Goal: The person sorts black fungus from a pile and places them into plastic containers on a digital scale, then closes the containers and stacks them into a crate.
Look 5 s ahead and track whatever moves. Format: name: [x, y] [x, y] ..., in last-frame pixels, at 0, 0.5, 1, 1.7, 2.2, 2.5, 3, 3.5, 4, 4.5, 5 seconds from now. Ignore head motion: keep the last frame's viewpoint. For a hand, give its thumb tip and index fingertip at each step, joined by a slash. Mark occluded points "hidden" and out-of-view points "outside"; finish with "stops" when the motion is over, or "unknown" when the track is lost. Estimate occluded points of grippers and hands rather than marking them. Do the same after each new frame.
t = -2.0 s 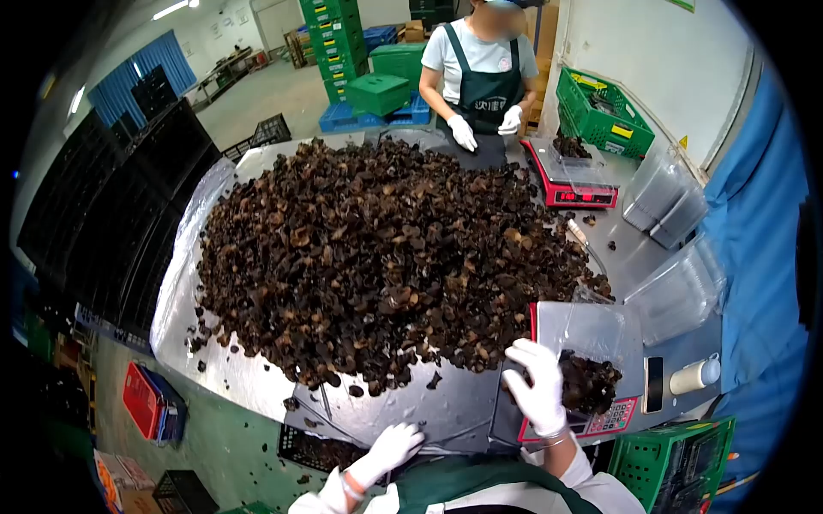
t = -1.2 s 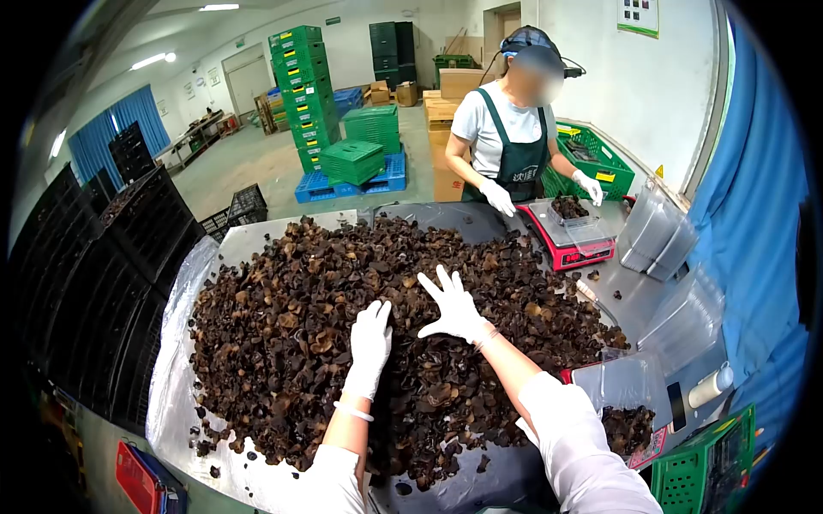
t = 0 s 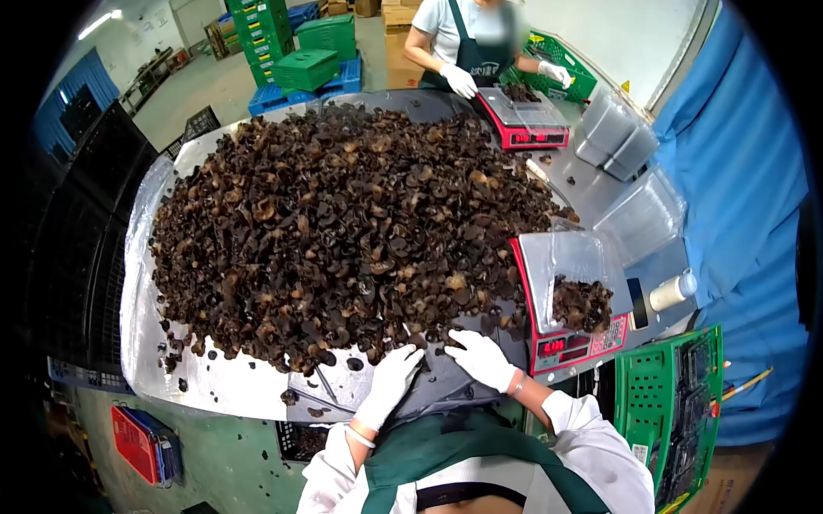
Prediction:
handful of black fungus: hidden [371, 368] [376, 375] [286, 461] hidden hidden hidden hidden hidden hidden hidden
handful of black fungus: hidden hidden hidden hidden [462, 379] [462, 379] [464, 378] [435, 375] [406, 372] [332, 393] [383, 386]
left hand: [417, 368]/[421, 352] [363, 367]/[361, 357] [363, 374]/[365, 365] [288, 453]/[275, 447] [389, 384]/[378, 367] [393, 382]/[389, 374] [454, 385]/[449, 369] [450, 382]/[453, 374] [404, 364]/[403, 352] [311, 382]/[323, 378] [385, 362]/[388, 374]
right hand: [459, 360]/[447, 348] [503, 351]/[501, 344] [466, 372]/[462, 355] [504, 362]/[501, 356] [480, 364]/[486, 353] [443, 371]/[443, 345] [481, 374]/[477, 358] [465, 354]/[471, 336] [465, 339]/[463, 329] [421, 377]/[416, 366] [461, 345]/[456, 337]

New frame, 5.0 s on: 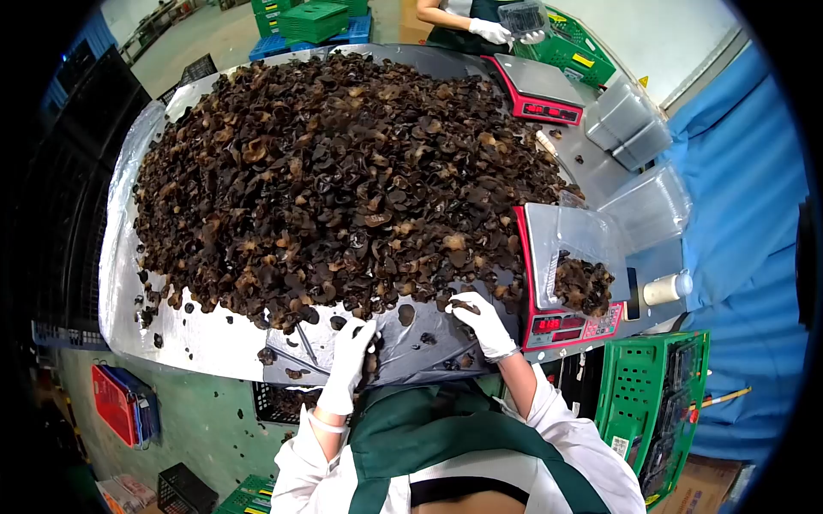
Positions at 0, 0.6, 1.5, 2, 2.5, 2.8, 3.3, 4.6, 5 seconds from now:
handful of black fungus: [369, 350] [431, 326] [526, 284] [513, 309] [474, 324] [453, 331] hidden hidden hidden
left hand: [373, 324]/[375, 337] [406, 324]/[408, 312] [527, 263]/[527, 265] [513, 294]/[512, 293] [482, 312]/[480, 308] [449, 313]/[447, 309] [457, 304]/[454, 299] [571, 297]/[578, 264] [559, 284]/[564, 272]
right hand: [455, 312]/[451, 303] [416, 333]/[415, 325] [614, 293]/[620, 279] [581, 280]/[575, 270] [541, 369]/[525, 338] [615, 301]/[607, 286] [657, 296]/[650, 289] [589, 298]/[590, 288] [606, 291]/[607, 286]

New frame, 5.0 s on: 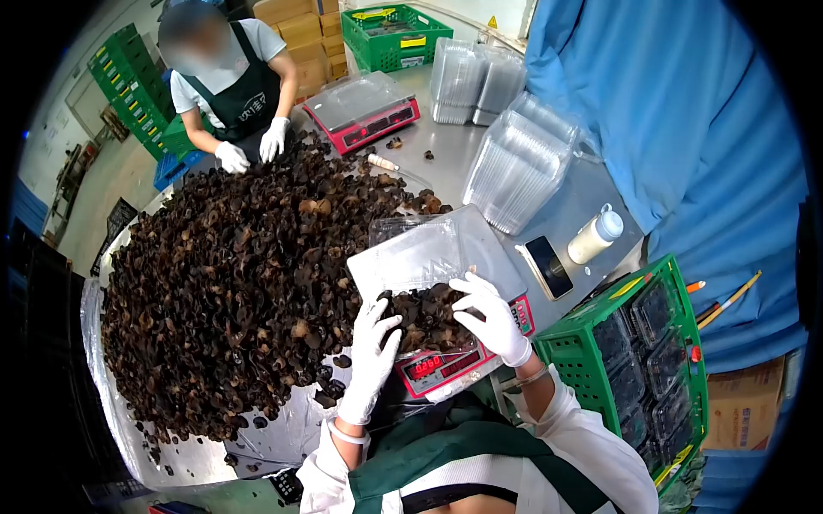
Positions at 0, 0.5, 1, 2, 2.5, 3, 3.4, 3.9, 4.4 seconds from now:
clear plastic clamshell container: [426, 302] [422, 303] [425, 316] [434, 381] [474, 373] [448, 312] [444, 302] [445, 312] [433, 300]
left hand: [398, 334]/[398, 319] [361, 350]/[361, 333] [367, 346]/[371, 333] [367, 355]/[374, 344] [444, 323]/[446, 318] [468, 355]/[456, 311] [449, 320]/[449, 305] [436, 279]/[433, 269] [450, 329]/[448, 303]
right hand: [457, 318]/[457, 310] [474, 262]/[474, 243] [470, 321]/[481, 301] [488, 352]/[498, 312] [530, 357]/[552, 322] [487, 323]/[486, 303] [472, 332]/[484, 297] [485, 334]/[492, 302] [459, 315]/[458, 310]

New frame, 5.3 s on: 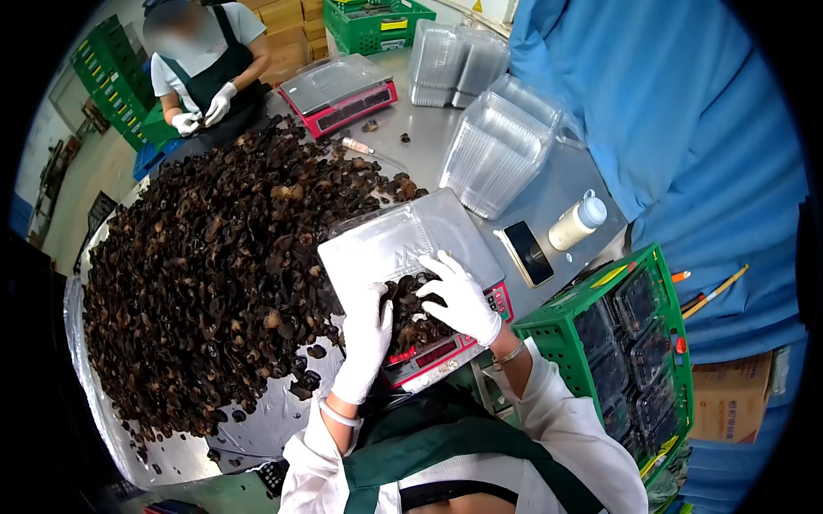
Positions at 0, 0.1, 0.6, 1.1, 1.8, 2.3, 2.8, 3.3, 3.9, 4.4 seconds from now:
left hand: [387, 303]/[382, 289] [388, 301]/[383, 288] [404, 308]/[404, 290] [395, 315]/[395, 297] [248, 476]/[245, 475] [256, 442]/[250, 433] [252, 436]/[250, 431] [306, 394]/[293, 385] [302, 370]/[300, 365] [311, 345]/[299, 333]
right hand: [424, 305]/[426, 299] [419, 306]/[423, 298] [447, 283]/[440, 277] [434, 286]/[428, 276] [451, 281]/[446, 272] [424, 295]/[429, 290] [363, 359]/[361, 345] [329, 403]/[319, 397] [466, 261]/[463, 251] [442, 225]/[436, 209]

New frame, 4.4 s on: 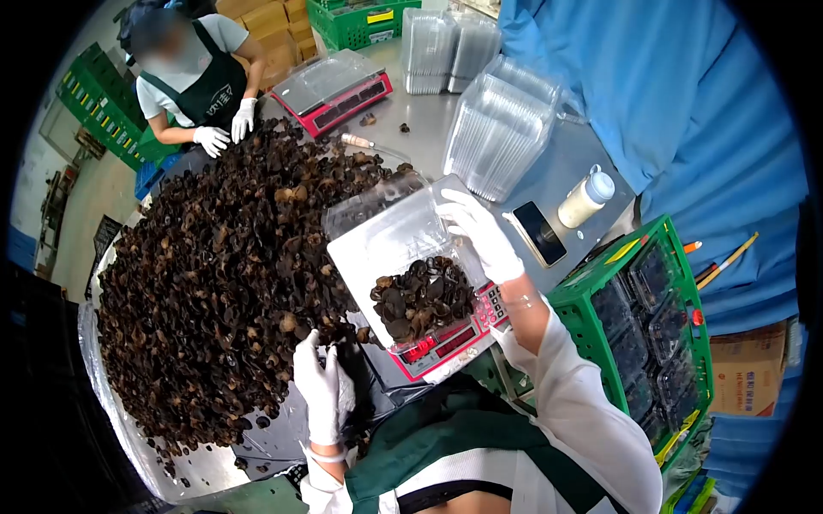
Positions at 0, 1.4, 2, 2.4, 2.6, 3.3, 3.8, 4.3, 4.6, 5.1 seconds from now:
clear plastic clamshell container: [417, 276] [498, 344] [634, 323] [627, 325] [623, 325] hidden hidden hidden hidden hidden
clear plastic clamshell container: hidden hidden hidden hidden hidden [502, 113] [547, 62] [418, 263] stops
brown piece of fungus: hidden hidden hidden hidden hidden hidden [286, 324] [286, 324] [286, 324] [306, 341]
left hand: [328, 345]/[316, 335] [438, 315]/[441, 301] [594, 340]/[610, 318] unknown
right hand: [450, 212]/[443, 197] [539, 363]/[559, 304] [657, 314]/[654, 317] unknown

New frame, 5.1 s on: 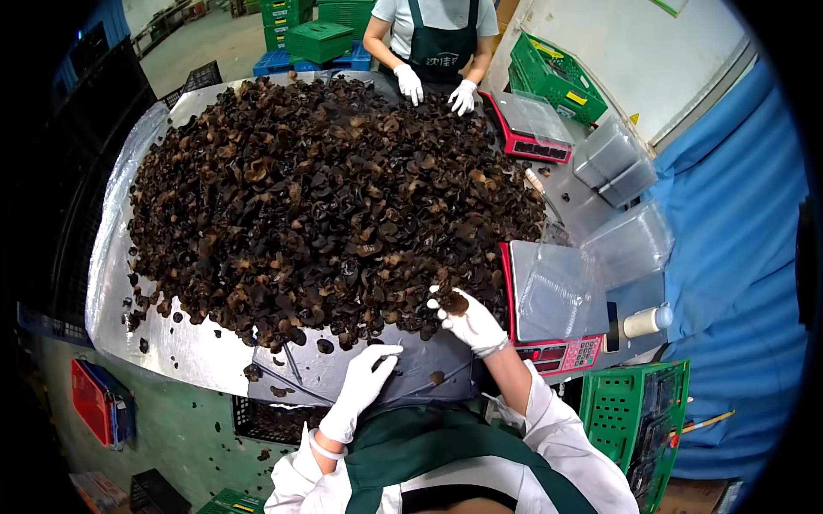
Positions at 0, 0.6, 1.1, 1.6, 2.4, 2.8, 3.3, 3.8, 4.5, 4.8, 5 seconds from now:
handful of black fungus: hidden hidden hidden hidden hidden [377, 367] [394, 351] [498, 301] [536, 310] stops
handful of black fungus: hidden hidden hidden hidden [429, 343] [442, 343] [449, 341] [551, 293] stops
left hand: [394, 361]/[397, 350] [326, 412]/[315, 388] [356, 296]/[352, 267] [386, 360]/[390, 341] [395, 388]/[398, 372] [378, 376]/[378, 368] [386, 343]/[393, 330] [492, 284]/[508, 274] [550, 278]/[549, 273] [412, 328]/[415, 315] [323, 389]/[321, 374]
right hand: [454, 289]/[432, 290] [410, 291]/[407, 269] [369, 267]/[350, 227] [414, 335]/[395, 321] [438, 367]/[428, 345] [446, 342]/[439, 330] [473, 318]/[449, 312] [579, 286]/[565, 269] [621, 287]/[608, 281] [620, 294]/[610, 288] [604, 298]/[598, 294]

